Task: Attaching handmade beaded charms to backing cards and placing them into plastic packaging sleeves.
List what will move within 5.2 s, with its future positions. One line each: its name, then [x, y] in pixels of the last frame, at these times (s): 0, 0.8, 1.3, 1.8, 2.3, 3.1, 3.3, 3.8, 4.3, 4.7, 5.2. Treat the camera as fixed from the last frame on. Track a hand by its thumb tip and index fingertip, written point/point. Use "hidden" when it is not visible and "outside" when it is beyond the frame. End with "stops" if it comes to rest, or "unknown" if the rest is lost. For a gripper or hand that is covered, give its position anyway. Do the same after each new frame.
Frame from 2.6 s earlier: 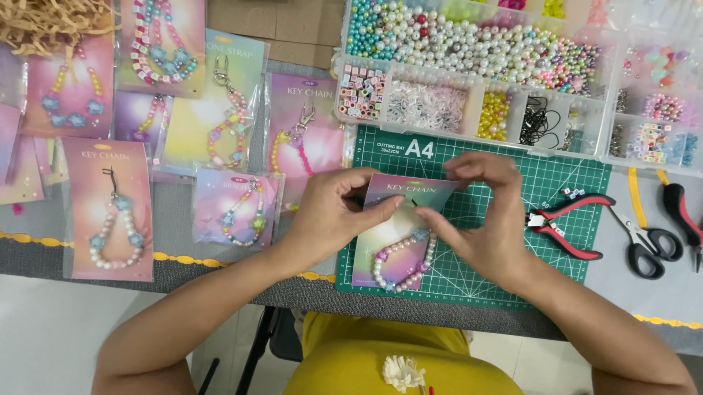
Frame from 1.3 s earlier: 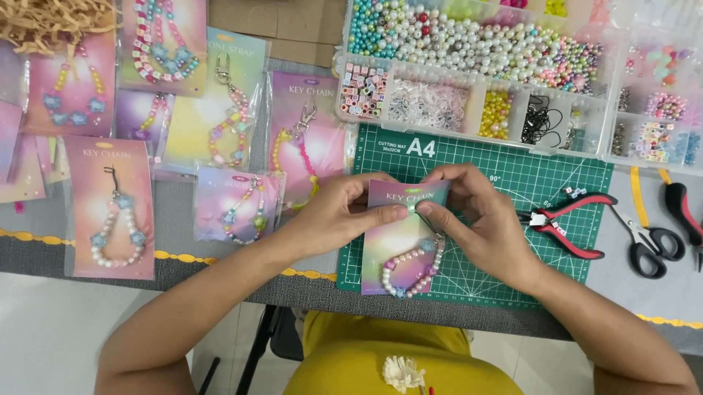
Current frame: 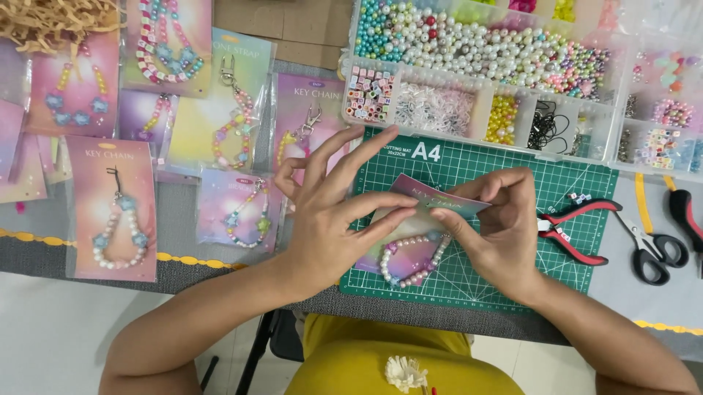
pearl bead charm with black cord: [413, 258] [407, 254] [400, 254] [399, 254] [401, 257] [398, 251] [398, 249] [405, 246] [418, 230] [420, 215] [422, 215]
left hand: [417, 208]/[414, 202] [416, 215]/[419, 207] [416, 206]/[411, 206] [410, 205]/[406, 204] [393, 204]/[387, 201] [398, 194]/[384, 190] [412, 202]/[386, 188] [398, 194]/[398, 188] [401, 206]/[404, 198] [405, 209]/[408, 200] [410, 215]/[419, 203]
right hand: [439, 217]/[485, 198] [437, 219]/[491, 218] [435, 221]/[480, 205] [441, 214]/[469, 199] [432, 200]/[452, 172] [398, 275]/[385, 264] [393, 279]/[390, 268] [396, 272]/[395, 269] [408, 248]/[404, 246] [426, 214]/[433, 210] [424, 211]/[434, 210]

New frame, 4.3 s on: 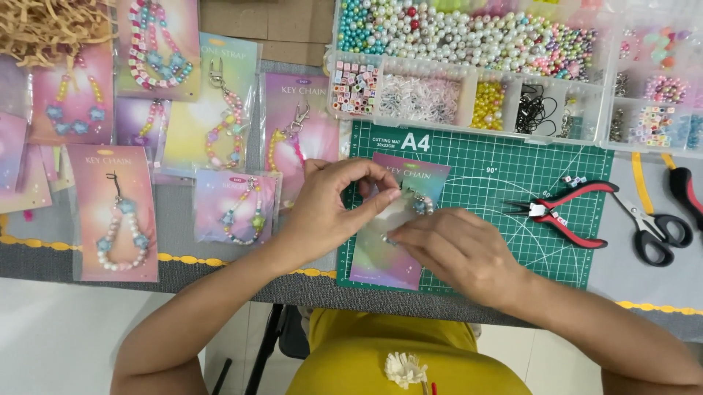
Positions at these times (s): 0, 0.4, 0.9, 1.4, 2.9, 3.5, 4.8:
pearl bead charm with black cord: [410, 217] [412, 203] [413, 203] [411, 200] [413, 204] [414, 206] [404, 212]
left hand: [391, 194]/[394, 187] [396, 198]/[399, 189] [400, 202]/[408, 190] [382, 189]/[382, 160] [390, 199]/[399, 186] [394, 202]/[403, 188] [398, 204]/[405, 188]
right hand: [400, 236]/[395, 233] [418, 202]/[424, 197] [416, 199]/[426, 198] [416, 194]/[423, 191] [408, 198]/[418, 189] [410, 195]/[416, 192] [406, 200]/[410, 194]

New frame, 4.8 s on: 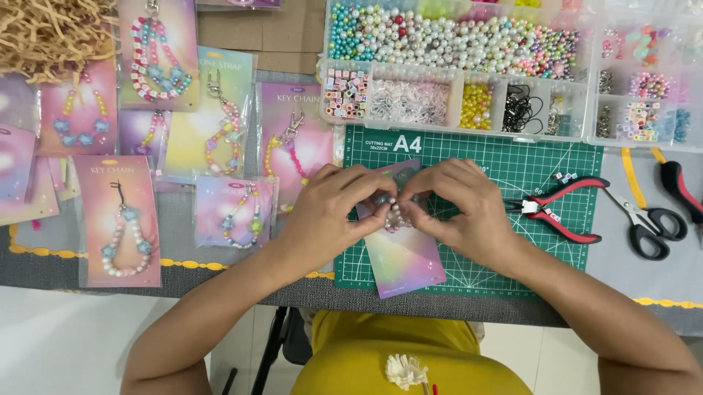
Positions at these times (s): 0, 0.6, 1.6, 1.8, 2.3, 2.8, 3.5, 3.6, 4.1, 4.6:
pastel key chain backing card: [400, 228] [399, 229] [372, 230] [374, 233] [369, 229] [372, 230] [392, 225] stops
pearl bead charm with black cord: [395, 212] [395, 211] [388, 205] [394, 201] [400, 198] [404, 200] [438, 175] [432, 177] [455, 168] [467, 171]
left hand: [389, 204]/[396, 188] [390, 203]/[392, 189] [394, 206]/[397, 191] [398, 204]/[401, 190] [387, 192]/[384, 201] [396, 206]/[400, 213] [399, 223]/[406, 219] [400, 220]/[408, 217] [411, 232]/[411, 226] [396, 214]/[411, 216]
right hand: [397, 200]/[401, 195] [397, 199]/[402, 195] [404, 214]/[414, 202] [406, 207]/[413, 184] [407, 196]/[400, 176] [415, 198]/[404, 183] [468, 155]/[447, 146] [463, 162]/[447, 152] [487, 156]/[474, 158] [480, 159]/[469, 142]

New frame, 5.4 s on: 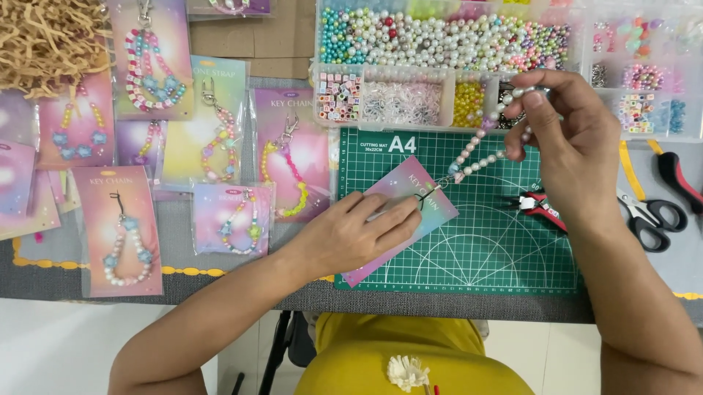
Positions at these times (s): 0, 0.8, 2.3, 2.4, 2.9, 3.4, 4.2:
pastel key chain backing card: [387, 219] [401, 199] [412, 220] stops
pearl bead charm with black cord: [497, 134] [516, 116] [407, 244] [404, 241] [408, 229] stops
left hand: [400, 220]/[412, 215] [398, 221]/[398, 203] [399, 256]/[403, 238] [393, 236]/[405, 224] [382, 211]/[390, 216] [390, 219]/[398, 218] [350, 213]/[375, 199]
right hand: [528, 94]/[515, 87] [563, 71]/[550, 65] [429, 206]/[423, 196] [431, 184]/[426, 180] [425, 217]/[426, 202] [421, 189]/[421, 180] outside

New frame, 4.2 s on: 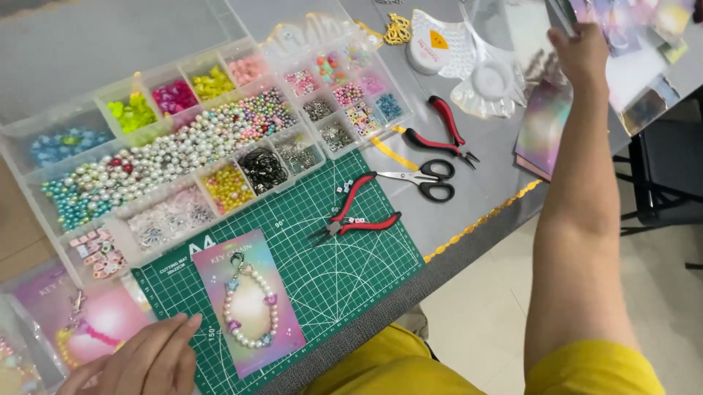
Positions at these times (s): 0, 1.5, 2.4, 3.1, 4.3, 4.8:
pastel key chain backing card: [247, 302] [247, 302] [247, 302] [245, 300] [338, 274] [351, 274]
pearl bead charm with black cord: [250, 307] [250, 307] [250, 307] [250, 310] [332, 280] [345, 280]
clear plastic sleeve: hidden [208, 292] [255, 294] outside [177, 370] [170, 371]
left hand: [174, 343]/[193, 313] [193, 324]/[168, 265] [217, 317]/[228, 306] outside [239, 315]/[234, 324] [223, 335]/[222, 324]
right hand: [546, 36]/[568, 29] [252, 293]/[249, 289] [275, 268]/[280, 264] [226, 293]/[207, 238] [356, 246]/[380, 248] [370, 248]/[376, 255]

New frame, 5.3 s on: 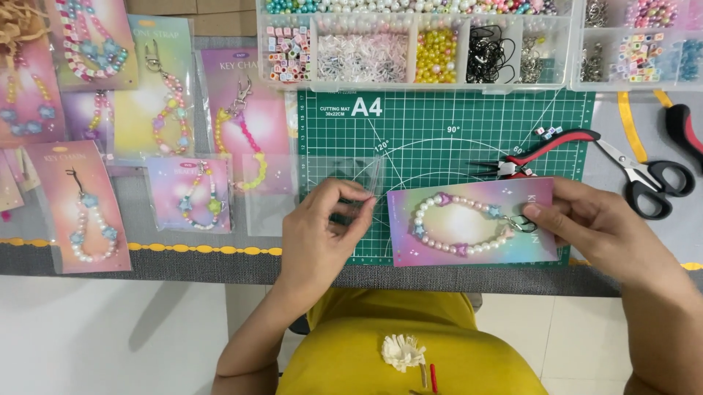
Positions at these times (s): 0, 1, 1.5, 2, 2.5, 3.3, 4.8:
pastel key chain backing card: [472, 222] [422, 204] [372, 192] [382, 215] [395, 195] [384, 203] [380, 198]
pearl bead charm with black cord: [460, 224] [413, 198] [362, 187] [369, 221] [383, 209] [374, 214] [370, 218]
clear plastic sleeve: [313, 196] [316, 172] [363, 189] [383, 214] [396, 192] [385, 194] [381, 186]
left hand: [372, 207]/[363, 203] [386, 213]/[380, 208] [408, 211]/[402, 211] [379, 205]/[366, 149] [399, 188]/[396, 159] [387, 173]/[395, 148] [362, 154]/[381, 144]
right hand: [532, 210]/[539, 229] [480, 207]/[466, 178] [440, 206]/[419, 169] [434, 180]/[418, 159] [425, 117]/[408, 107] [422, 130]/[425, 120] [430, 154]/[416, 139]

